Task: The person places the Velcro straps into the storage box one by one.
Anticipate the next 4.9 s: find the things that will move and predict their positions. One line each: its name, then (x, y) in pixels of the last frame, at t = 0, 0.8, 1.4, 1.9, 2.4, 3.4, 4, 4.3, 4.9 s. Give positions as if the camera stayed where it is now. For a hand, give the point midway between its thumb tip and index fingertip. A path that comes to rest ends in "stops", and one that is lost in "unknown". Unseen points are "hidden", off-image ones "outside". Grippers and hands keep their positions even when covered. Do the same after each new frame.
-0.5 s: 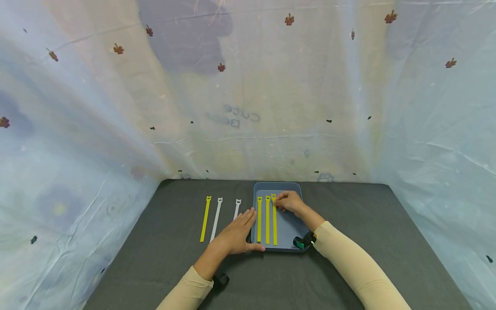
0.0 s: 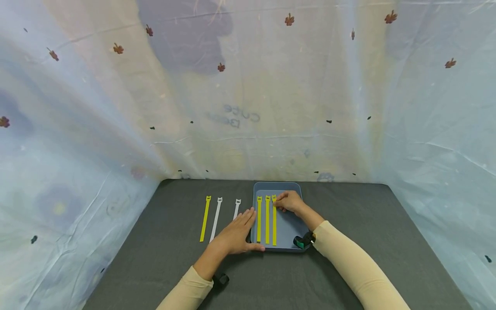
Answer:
right hand: (273, 203) (278, 201) (288, 201) (294, 212) (296, 223) unknown

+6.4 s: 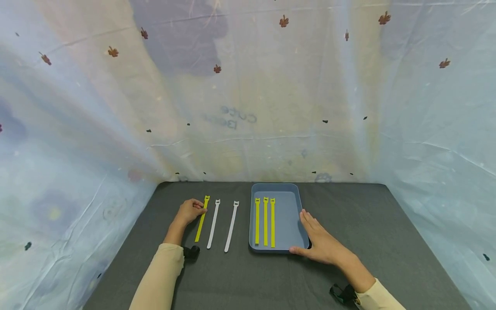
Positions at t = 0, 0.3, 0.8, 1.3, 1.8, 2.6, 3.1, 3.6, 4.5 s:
yellow Velcro strap: (202, 219) (202, 218) (202, 216) (201, 213) (204, 206) (228, 199) (245, 200) (263, 201) (282, 211)
left hand: (200, 210) (200, 211) (200, 210) (198, 206) (202, 198) (224, 191) (241, 190) (259, 192) (279, 202)

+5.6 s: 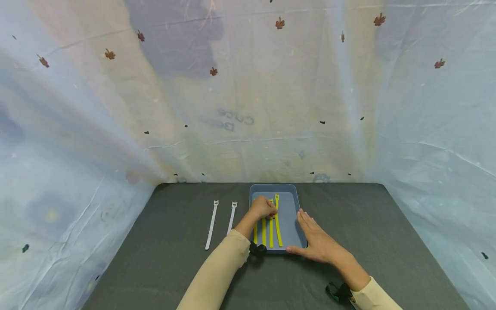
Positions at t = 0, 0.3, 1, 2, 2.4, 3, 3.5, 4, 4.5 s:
left hand: (274, 214) (273, 214) (273, 213) (255, 206) (242, 206) (219, 208) (211, 210) (210, 213) (209, 215)

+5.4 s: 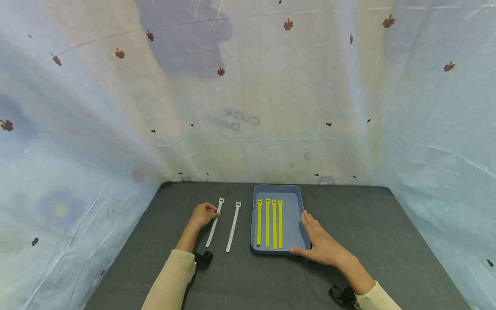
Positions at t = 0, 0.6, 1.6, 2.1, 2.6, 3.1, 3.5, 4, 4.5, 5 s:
white Velcro strap: (215, 222) (215, 222) (219, 219) (223, 216) (234, 211) (250, 208) (264, 208) (274, 209) (284, 212) (288, 217)
left hand: (213, 215) (213, 215) (218, 212) (222, 207) (231, 200) (246, 197) (259, 197) (270, 198) (280, 202) (283, 208)

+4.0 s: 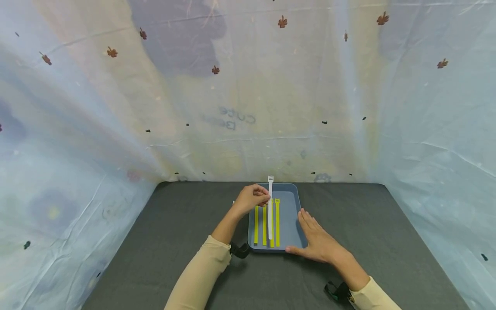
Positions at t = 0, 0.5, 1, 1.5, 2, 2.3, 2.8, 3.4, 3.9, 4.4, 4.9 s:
white Velcro strap: (270, 208) (280, 211) (284, 216) (284, 218) (284, 220) stops
left hand: (267, 197) (276, 200) (280, 207) (281, 210) (281, 212) (281, 213) (280, 213) (281, 213) (281, 213) (279, 203) (258, 199)

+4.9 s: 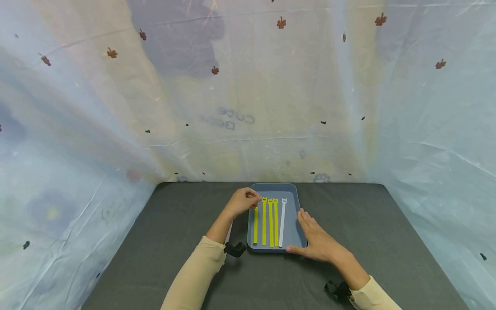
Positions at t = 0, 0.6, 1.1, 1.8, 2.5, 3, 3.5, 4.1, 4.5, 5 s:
white Velcro strap: (230, 231) (230, 231) (230, 231) (230, 231) (230, 226) (230, 224) (229, 226) (228, 222) (228, 220) (231, 213)
left hand: (257, 199) (235, 203) (229, 209) (228, 214) (229, 214) (228, 215) (228, 215) (225, 211) (226, 207) (229, 199)

